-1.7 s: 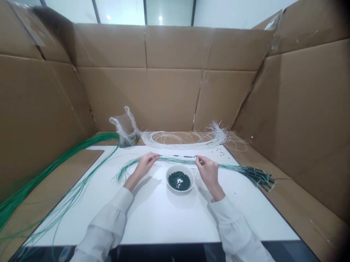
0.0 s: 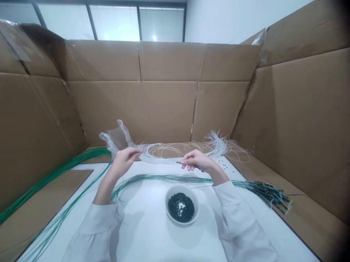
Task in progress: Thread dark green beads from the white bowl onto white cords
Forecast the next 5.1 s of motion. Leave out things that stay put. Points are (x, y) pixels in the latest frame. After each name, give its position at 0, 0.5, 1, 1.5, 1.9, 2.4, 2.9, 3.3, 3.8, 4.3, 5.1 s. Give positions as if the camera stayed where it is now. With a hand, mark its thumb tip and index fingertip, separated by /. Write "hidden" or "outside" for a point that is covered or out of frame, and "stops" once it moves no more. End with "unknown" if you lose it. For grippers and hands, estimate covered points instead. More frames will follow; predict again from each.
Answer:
white cord strung with dark green beads: (178, 162) (170, 165) (170, 165) (171, 164) (170, 164) (169, 163) (171, 166) (170, 166) (172, 164) (172, 163) (172, 160)
left hand: (139, 154)/(142, 154) (160, 166)/(163, 162) (161, 163)/(163, 169) (161, 164)/(161, 167) (160, 161)/(159, 165) (158, 160)/(158, 163) (163, 163)/(162, 167) (164, 163)/(165, 166) (163, 162)/(164, 165) (162, 161)/(162, 164) (163, 159)/(163, 162)
right hand: (182, 163)/(181, 165) (173, 166)/(175, 167) (178, 167)/(178, 168) (179, 167)/(179, 167) (179, 168)/(180, 169) (179, 169)/(179, 168) (170, 168)/(173, 174) (171, 167)/(172, 172) (174, 165)/(175, 170) (175, 165)/(177, 170) (178, 157)/(176, 165)

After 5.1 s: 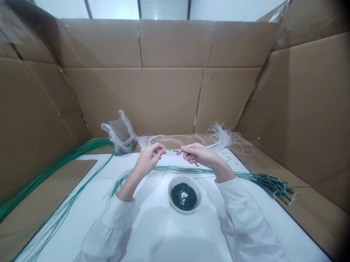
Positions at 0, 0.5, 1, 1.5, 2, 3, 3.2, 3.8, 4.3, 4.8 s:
white cord strung with dark green beads: (174, 151) (173, 153) (173, 153) (175, 156) (174, 155) (172, 150) (173, 151) (172, 150) (174, 142) (189, 156)
left hand: (165, 150)/(166, 153) (162, 153)/(163, 156) (160, 152)/(161, 154) (164, 155)/(163, 157) (162, 154)/(162, 156) (163, 149)/(164, 153) (168, 151)/(170, 154) (161, 149)/(162, 154) (127, 145)/(125, 146) (132, 151)/(131, 152)
right hand: (181, 148)/(179, 156) (182, 154)/(182, 160) (179, 156)/(176, 155) (178, 157)/(180, 163) (178, 157)/(180, 162) (183, 153)/(180, 156) (178, 159)/(173, 153) (181, 153)/(180, 155) (222, 143)/(222, 145) (265, 166)/(264, 167)

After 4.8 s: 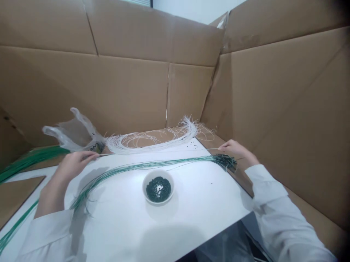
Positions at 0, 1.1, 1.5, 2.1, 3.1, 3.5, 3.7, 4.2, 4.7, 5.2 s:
bundle of beaded green and white cords: (170, 162) (170, 162) (170, 162) (170, 162) (161, 163) (164, 161) stops
left hand: (96, 156)/(95, 158) (133, 174)/(133, 162) (138, 165)/(139, 158) (154, 154)/(154, 149) (225, 163)/(227, 162) (224, 162)/(227, 161) (221, 163)/(227, 160) stops
right hand: (220, 149)/(219, 150) (166, 150)/(164, 150) (164, 148)/(164, 149) (166, 149)/(164, 148) (232, 162)/(232, 165) (232, 162)/(230, 164) (231, 162)/(227, 162) (238, 160)/(232, 159) (236, 175)/(231, 175) (236, 165)/(233, 165)

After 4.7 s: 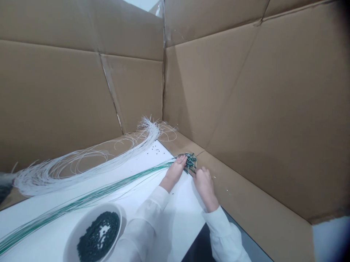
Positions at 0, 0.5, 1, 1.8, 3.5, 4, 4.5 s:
left hand: (183, 164)/(188, 158) (184, 164)/(188, 158) (184, 164)/(189, 160) (186, 164)/(189, 158) (183, 166)/(177, 157) (180, 170)/(173, 155) unknown
right hand: (197, 175)/(193, 176) (196, 164)/(194, 164) (190, 161)/(190, 162) (200, 159)/(197, 161) (191, 145)/(188, 153) (183, 143)/(181, 151) (134, 160)/(135, 159)

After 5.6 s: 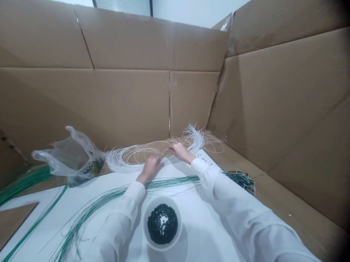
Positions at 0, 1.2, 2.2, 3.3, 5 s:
single white cord: (166, 151) hidden (162, 108) (108, 82) (96, 261)
left hand: (163, 163)/(162, 157) (164, 164)/(161, 156) (87, 153)/(99, 151) outside (103, 255)/(111, 244)

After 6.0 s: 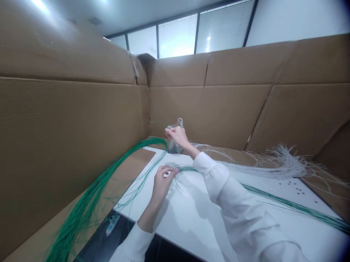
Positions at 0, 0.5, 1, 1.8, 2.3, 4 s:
single white cord: (175, 171) (179, 160) (228, 150) (236, 148) (235, 152) (233, 162)
single thin green thread: (166, 130) (189, 134) (234, 157) (249, 154) (246, 153) hidden
left hand: (177, 169)/(177, 172) (179, 158)/(180, 162) (226, 155)/(225, 154) (234, 156)/(236, 158) (235, 154)/(236, 156) (174, 154)/(174, 156)
right hand: (166, 129)/(167, 137) (191, 135)/(187, 137) (243, 154)/(234, 156) (257, 154)/(253, 154) (255, 153)/(249, 154) unknown

